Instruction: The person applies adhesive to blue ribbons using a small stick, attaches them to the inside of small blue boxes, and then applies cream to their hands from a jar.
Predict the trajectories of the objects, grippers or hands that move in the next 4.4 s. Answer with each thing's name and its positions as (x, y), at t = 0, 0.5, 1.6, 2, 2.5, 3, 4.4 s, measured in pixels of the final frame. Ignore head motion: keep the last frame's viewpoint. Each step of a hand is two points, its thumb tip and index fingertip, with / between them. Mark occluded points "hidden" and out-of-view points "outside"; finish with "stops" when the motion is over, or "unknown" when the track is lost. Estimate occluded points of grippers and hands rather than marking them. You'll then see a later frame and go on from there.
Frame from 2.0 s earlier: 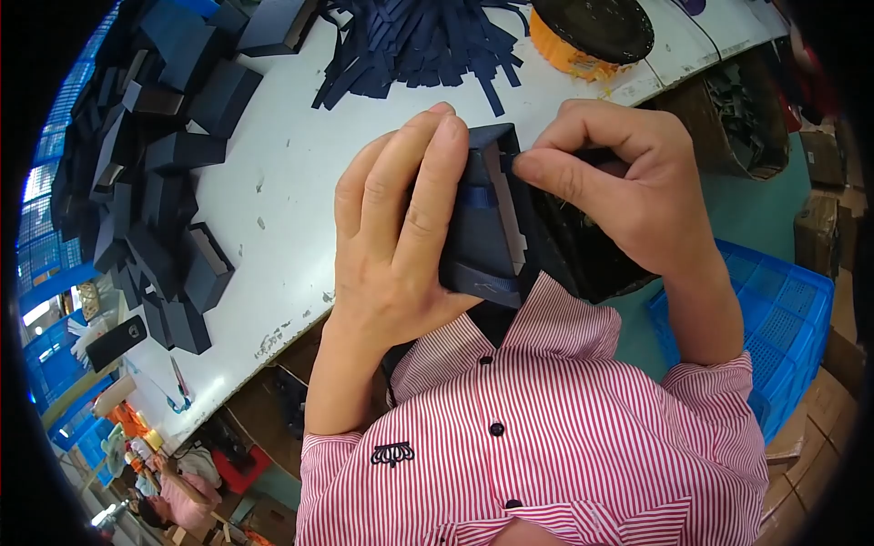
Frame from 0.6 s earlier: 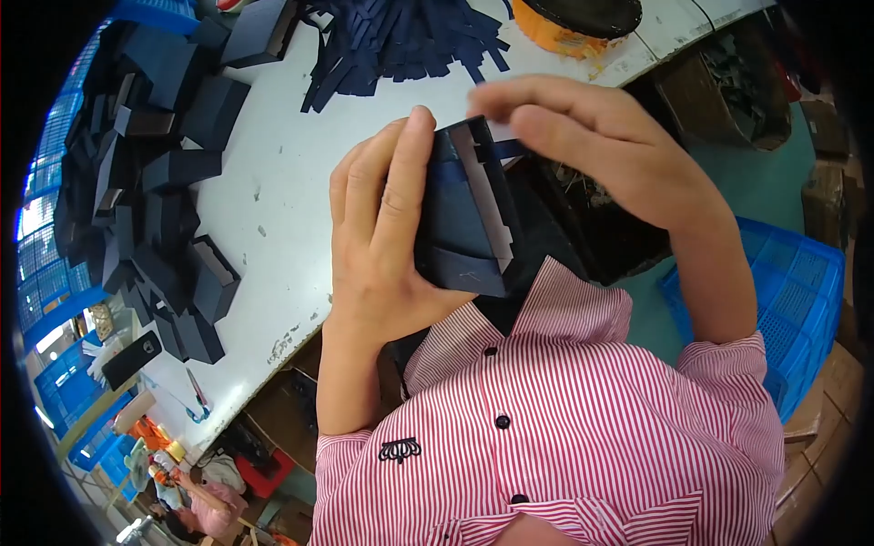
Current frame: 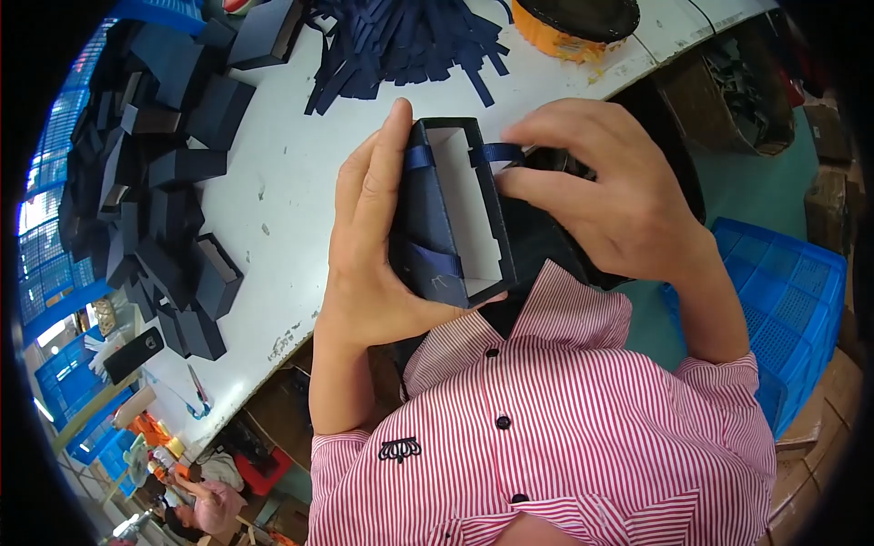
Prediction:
dark blue box with ribbon handle: (448, 212) (456, 194) (496, 186) (537, 188) (522, 160) (511, 150) (436, 183)
navy ribbon strip: (505, 153) (598, 195) (575, 143) (631, 58) (566, 127) (556, 118) (522, 131)
left hand: (504, 289)/(395, 104) (497, 265)/(413, 103) (519, 260)/(473, 100) (542, 258)/(525, 97) (525, 217)/(508, 77) (516, 204)/(494, 69) (483, 217)/(361, 88)
right hand: (551, 189)/(526, 170) (685, 260)/(658, 276) (723, 82)/(687, 73) (649, 59)/(619, 76) (624, 39)/(607, 58) (625, 51)/(610, 72) (521, 216)/(525, 209)

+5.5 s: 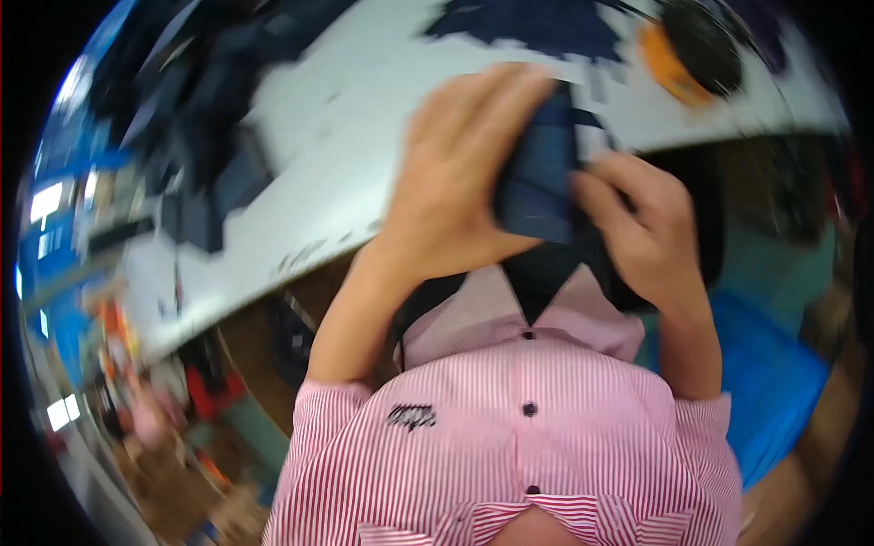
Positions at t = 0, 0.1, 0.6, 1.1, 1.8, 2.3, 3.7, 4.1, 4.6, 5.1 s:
dark blue box with ribbon handle: (538, 164) (499, 193) (262, 363) hidden hidden hidden hidden hidden hidden hidden
navy ribbon strip: (593, 123) (538, 134) hidden hidden hidden hidden hidden hidden hidden hidden
dark blue box: (243, 167) (243, 167) (243, 167) (251, 153) (374, 132) (325, 116) (438, 98) (551, 99) stops
navy ribbon strip: hidden hidden hidden hidden (424, 29) (481, 12) (740, 102) (732, 97) (739, 98) (737, 113)
left hand: (535, 196)/(542, 72) (524, 239)/(482, 97) (282, 358)/(241, 378) (270, 166)/(231, 146) (409, 185)/(382, 127) (475, 66)/outside (415, 153)/(426, 19) (513, 153)/(546, 37) (534, 165)/(540, 47) (534, 166)/(546, 48)
right hand: (581, 183)/(591, 195) (592, 188)/(577, 193) (594, 129)/(588, 169) (536, 130)/(537, 131) (437, 14)/(431, 12) (472, 29)/(479, 13) (747, 108)/(734, 117) (738, 103)/(727, 114) (746, 104)/(734, 115) (743, 122)/(730, 135)

